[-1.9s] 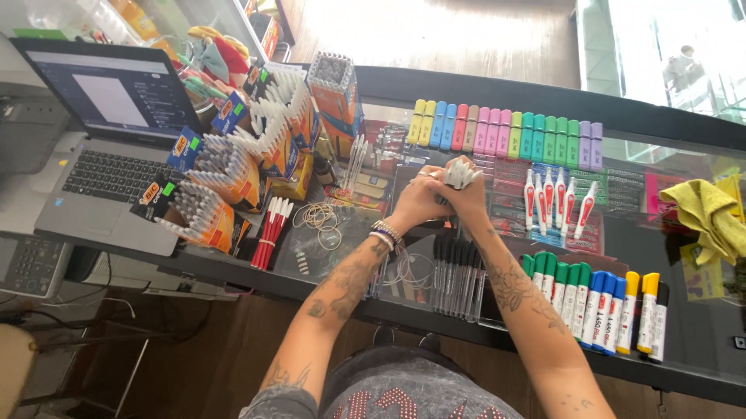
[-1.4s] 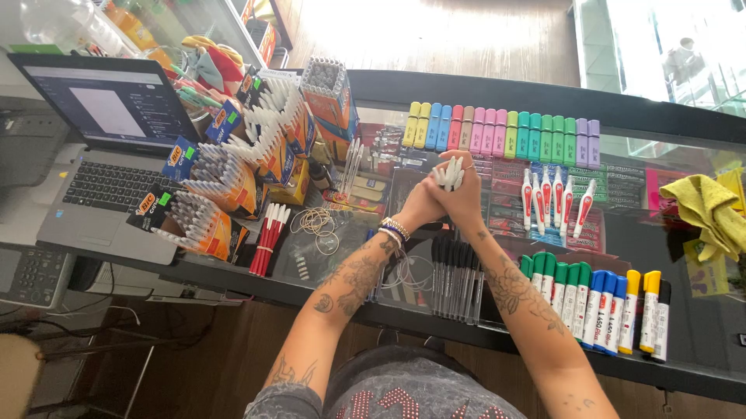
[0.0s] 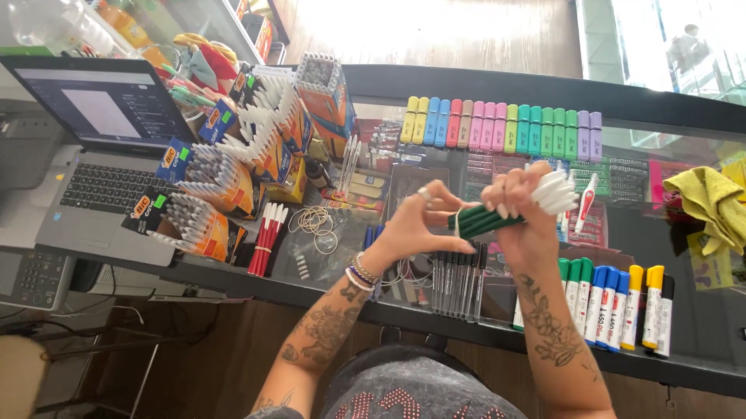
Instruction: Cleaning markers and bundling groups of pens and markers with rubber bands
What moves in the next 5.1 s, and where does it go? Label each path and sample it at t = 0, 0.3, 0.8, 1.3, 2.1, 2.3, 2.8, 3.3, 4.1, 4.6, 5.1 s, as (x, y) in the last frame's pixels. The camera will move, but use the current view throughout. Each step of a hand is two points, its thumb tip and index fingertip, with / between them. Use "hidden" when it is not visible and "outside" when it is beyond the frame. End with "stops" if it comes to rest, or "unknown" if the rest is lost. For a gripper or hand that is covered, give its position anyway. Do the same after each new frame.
bunch of green pens with white caps: (508, 209) (510, 213) (515, 238) (499, 253) (505, 264) (504, 259) (514, 226) (482, 234) (311, 243) (280, 265) (284, 243)
bunch of beige rubber bands: (312, 223) (312, 223) (312, 223) (312, 223) (312, 223) (312, 223) (312, 223) (312, 223) (312, 223) (313, 223) (321, 208)
beige rubber band: (457, 222) (465, 231) (484, 230) (473, 281) (457, 255) (452, 259) (471, 237) (448, 240) hidden hidden hidden
left hand: (470, 255)/(460, 205) (487, 264)/(473, 214) (451, 217)/(452, 213) (443, 287)/(448, 274) (469, 243)/(481, 253) (468, 250)/(470, 265) (464, 265)/(464, 224) (459, 260)/(449, 233) (327, 262)/(308, 239) (290, 284)/(264, 260) (291, 269)/(286, 241)
right hand: (518, 191)/(531, 192) (524, 190)/(536, 194) (575, 194)/(555, 205) (505, 241)/(503, 234) (459, 256)/(484, 256) (462, 246)/(484, 247) (514, 201)/(525, 208) (507, 209)/(504, 218) (357, 255)/(345, 230) (329, 235)/(321, 222) (338, 225)/(343, 217)

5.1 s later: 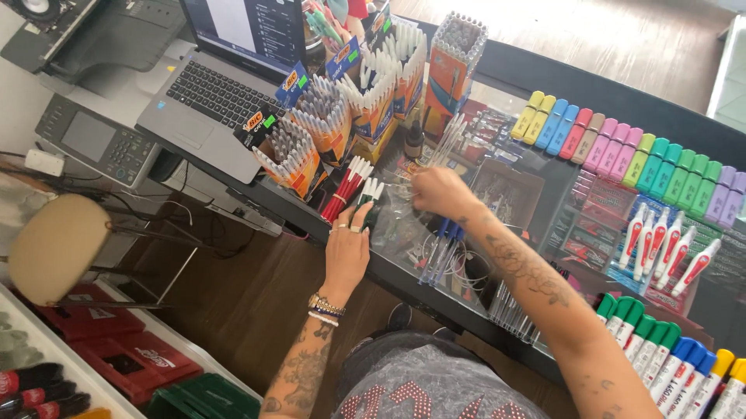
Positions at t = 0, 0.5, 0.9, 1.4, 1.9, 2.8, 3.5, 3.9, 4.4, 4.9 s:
bunch of green pens with white caps: (366, 204) (376, 191) (382, 192) (375, 199) stops
bunch of black-capped pens: (515, 312) (515, 312) (515, 312) (515, 312) (515, 312) (527, 271) (595, 295) (592, 298) (616, 304) (596, 303)
bunch of beige rubber bands: (407, 180) (507, 186) (517, 188) stops
left hand: (366, 230)/(371, 202) (373, 215)/(386, 193) (394, 227)/(398, 197) (494, 255)/(504, 255) (486, 285)/(495, 271) (477, 286)/(476, 281) (476, 288)/(479, 279) (479, 292)/(480, 278) (481, 290)/(484, 279) (484, 279)/(480, 282)
right hand: (418, 202)/(424, 196) (514, 193)/(521, 189) (537, 189)/(536, 184) (504, 260)/(508, 238) (543, 293)/(565, 285) (517, 294)/(542, 281) (555, 278)/(576, 279) (541, 274)/(566, 285) (560, 276)/(591, 291) (553, 276)/(567, 282)

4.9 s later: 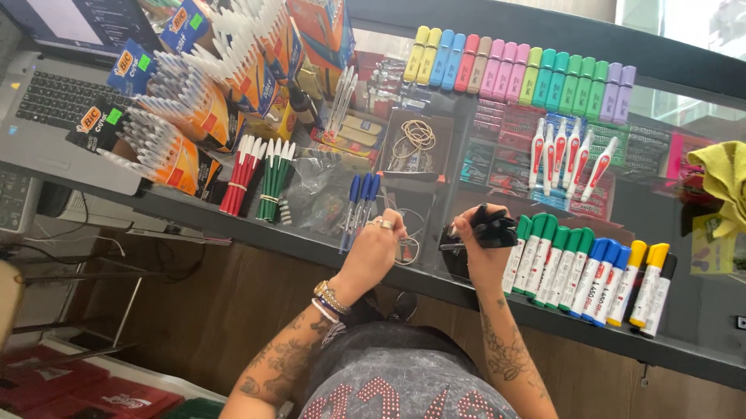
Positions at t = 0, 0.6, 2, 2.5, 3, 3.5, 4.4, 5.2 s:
bunch of black-capped pens: (485, 230) (489, 248) (483, 255) (484, 252) (488, 261) (487, 266) (486, 257) (491, 264)
bunch of blue-capped pens: (358, 208) (358, 208) (358, 208) (358, 208) (358, 208) (358, 208) (417, 224) (463, 237)
left hand: (399, 235)/(397, 239) (409, 241)/(397, 238) (481, 259)/(482, 229) (475, 251)/(474, 243) (480, 257)/(469, 252) (368, 236)/(339, 211) (426, 238)/(427, 239) (457, 253)/(448, 242)
right hand: (454, 215)/(469, 217) (465, 226)/(484, 229) (441, 249)/(474, 221) (442, 243)/(464, 231) (446, 245)/(466, 250) (447, 248)/(470, 253) (450, 238)/(466, 236) (441, 248)/(485, 215)

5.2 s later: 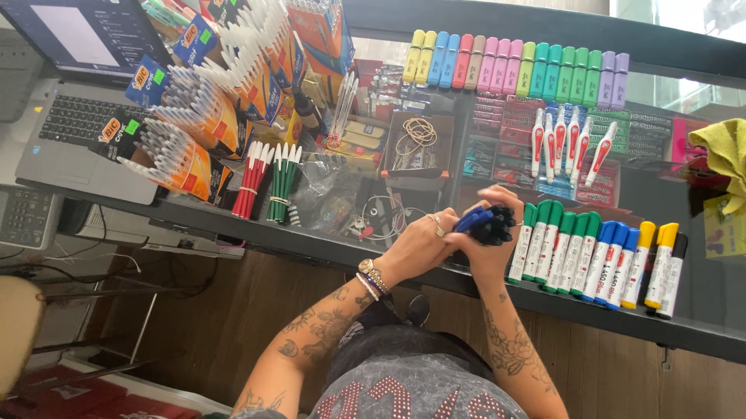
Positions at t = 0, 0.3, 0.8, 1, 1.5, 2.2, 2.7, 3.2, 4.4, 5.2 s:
bunch of black-capped pens: (493, 228) (491, 232) (475, 231) (485, 232) (480, 235) (474, 236) (483, 242) (482, 240) (477, 248) (472, 252)
bunch of blue-capped pens: (469, 222) (481, 223) (466, 237) (473, 233) (469, 240) (462, 236) (472, 246) (471, 243) (466, 255) (462, 256)
left hand: (464, 241)/(454, 230) (466, 239)/(452, 233) (474, 244)/(461, 222) (473, 247)/(465, 227) (467, 250)/(459, 234) (462, 256)/(456, 236) (470, 268)/(446, 253) (464, 265)/(455, 245) (466, 277)/(456, 248) (464, 281)/(453, 246)
right hand: (447, 230)/(487, 198) (448, 219)/(474, 207) (434, 230)/(454, 215) (448, 231)/(466, 216) (438, 249)/(456, 228) (436, 248)/(448, 210) (446, 267)/(455, 249) (444, 263)/(456, 239) (445, 278)/(454, 261) (441, 280)/(449, 264)

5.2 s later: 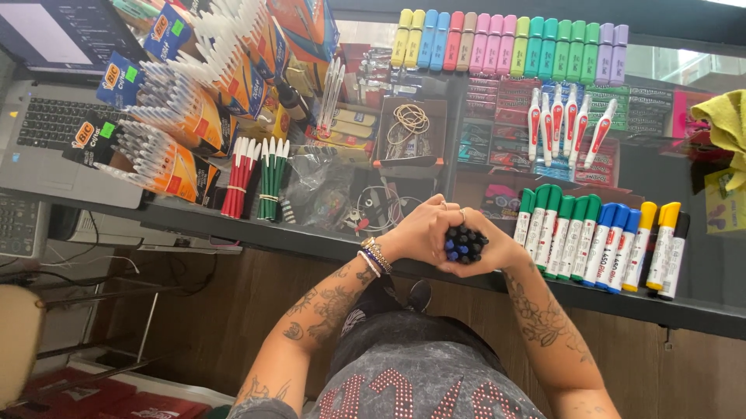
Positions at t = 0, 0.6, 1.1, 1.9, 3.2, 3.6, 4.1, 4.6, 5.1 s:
bunch of black-capped pens: (466, 242) (525, 225) (531, 227) (532, 258) (513, 242) (522, 232) (510, 234) (524, 225) (529, 225)
bunch of blue-capped pens: (456, 248) (518, 219) (527, 217) (526, 252) (499, 234) (509, 224) (496, 227) (510, 216) (523, 217)
beige rubber band: hidden hidden (482, 237) (488, 259) hidden (472, 233) (459, 235) (466, 227) (494, 229)
left hand: (460, 270)/(447, 235) (434, 209)/(460, 200) (500, 281)/(491, 210) (447, 248)/(458, 236) (461, 249)/(451, 237) (467, 229)/(461, 234) (445, 223)/(443, 248) (451, 248)/(438, 236) (483, 256)/(477, 225)
right hand: (435, 274)/(442, 257) (531, 214)/(552, 195) (532, 216)/(558, 196) (557, 237)/(550, 211) (469, 225)/(497, 224) (477, 215)/(507, 213) (466, 226)/(490, 220) (477, 213)/(506, 206) (549, 202)/(564, 190)

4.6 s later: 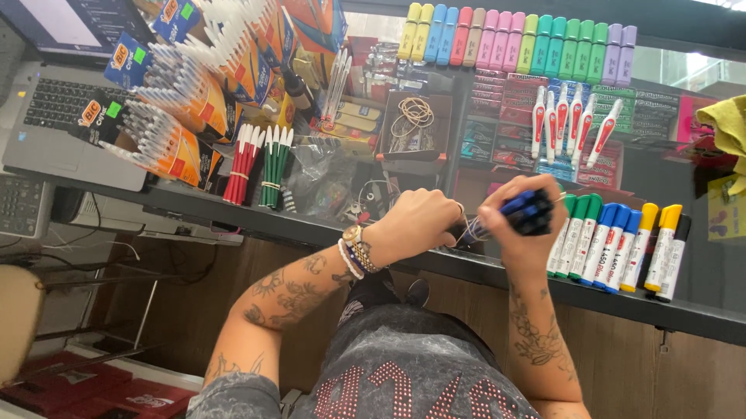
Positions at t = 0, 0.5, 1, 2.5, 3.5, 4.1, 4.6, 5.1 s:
bunch of black-capped pens: (525, 218) (529, 220) (512, 225) (489, 235) (460, 213) (456, 218) (454, 222) (463, 215)
bunch of blue-capped pens: (511, 208) (524, 212) (507, 217) (485, 227) (445, 222) (446, 227) (446, 231) (453, 221)
beige rubber band: (466, 221) (495, 223) (474, 231) (465, 250) hidden hidden hidden hidden
left hand: (451, 241)/(439, 230) (482, 249)/(477, 218) (473, 266)/(470, 232) (465, 267)/(470, 286) (475, 243)/(464, 216) (471, 245)/(456, 238) (473, 246)/(464, 241) (471, 237)/(466, 229)
right hand: (477, 205)/(507, 199) (550, 198)/(566, 187) (529, 203)/(543, 190) (500, 214)/(504, 192) (426, 250)/(443, 194) (428, 205)/(431, 184) (419, 244)/(419, 194) (434, 207)/(438, 195)

